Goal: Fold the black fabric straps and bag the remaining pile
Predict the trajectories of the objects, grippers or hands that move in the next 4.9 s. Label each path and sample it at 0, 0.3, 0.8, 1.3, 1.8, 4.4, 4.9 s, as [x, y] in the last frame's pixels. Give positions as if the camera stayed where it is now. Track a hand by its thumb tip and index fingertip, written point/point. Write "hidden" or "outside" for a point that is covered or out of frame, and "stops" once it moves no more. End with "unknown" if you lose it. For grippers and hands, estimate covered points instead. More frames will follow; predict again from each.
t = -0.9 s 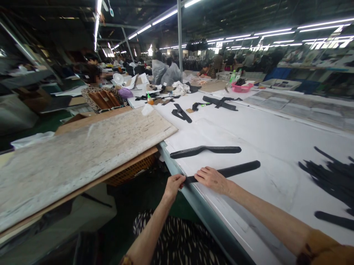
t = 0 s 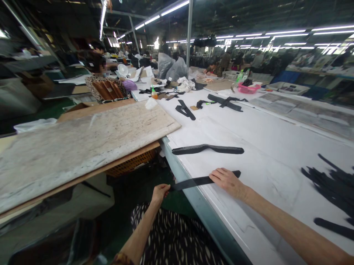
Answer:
black fabric strap: [206, 180] [194, 183] [192, 185] [193, 183] [174, 193] [213, 172] outside
left hand: [172, 184]/[170, 188] [165, 191]/[162, 197] [192, 180]/[191, 186] [192, 181]/[191, 186] [172, 192]/[170, 198] unknown
right hand: [214, 176]/[211, 178] [200, 179]/[198, 182] [199, 179]/[199, 182] [219, 174]/[215, 176] [199, 179]/[198, 181] [234, 166]/[235, 171] outside

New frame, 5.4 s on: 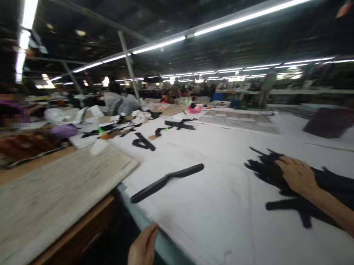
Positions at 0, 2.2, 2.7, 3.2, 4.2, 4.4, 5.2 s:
black fabric strap: [169, 176] hidden [228, 142] [196, 192] stops
left hand: [158, 232]/[160, 228] [153, 199]/[160, 186] [150, 198]/[156, 188] [165, 195]/[168, 202] [156, 218]/[163, 215] [157, 219]/[163, 218] [153, 231]/[163, 220]

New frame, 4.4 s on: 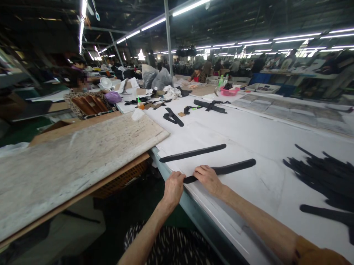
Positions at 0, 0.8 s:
left hand: [182, 179]/[186, 180] [178, 186]/[187, 181]

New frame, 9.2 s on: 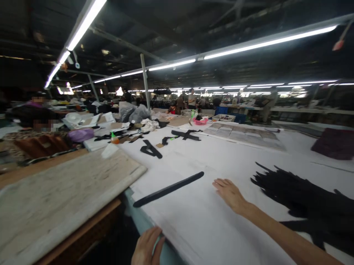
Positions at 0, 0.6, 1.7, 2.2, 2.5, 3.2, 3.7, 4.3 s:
black fabric strap: [170, 188] [176, 193] [201, 200] [198, 196] [199, 195] [201, 200] stops
left hand: [164, 241]/[163, 232] [167, 238]/[168, 227] [162, 216]/[168, 213] unknown
right hand: [221, 189]/[214, 186] [187, 201]/[186, 194] [177, 208]/[175, 211] [173, 211]/[174, 206] [172, 210]/[174, 207] [177, 209]/[176, 213] [178, 212]/[179, 216] [179, 214]/[173, 214]

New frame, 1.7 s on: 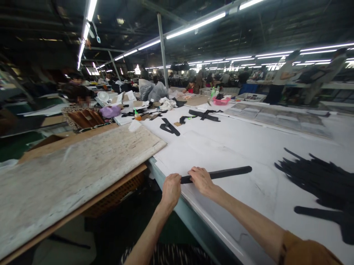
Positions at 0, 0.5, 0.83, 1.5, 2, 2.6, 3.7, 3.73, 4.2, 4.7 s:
black fabric strap: [216, 174] [211, 171] [212, 170] [215, 174] [215, 175] [215, 176] [206, 182] [206, 182] [200, 187] [187, 198]
right hand: [191, 178]/[189, 180] [187, 180]/[188, 176] [187, 179]/[188, 177] [191, 179]/[190, 182] [192, 181]/[192, 184] [193, 183]/[188, 182] [194, 187]/[192, 188] [195, 187]/[192, 188] [198, 187]/[195, 188] [194, 194]/[191, 195]

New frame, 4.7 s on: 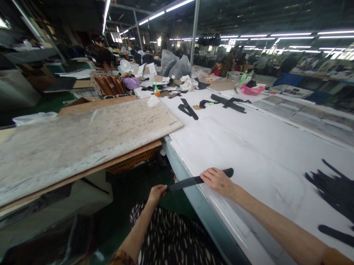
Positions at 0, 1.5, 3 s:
black fabric strap: [199, 180] [188, 184] [185, 195]
left hand: [171, 185]/[166, 191] [188, 182]/[185, 187] [181, 194]/[181, 199]
right hand: [205, 177]/[202, 177] [209, 180]/[207, 180] [192, 189]/[192, 190]

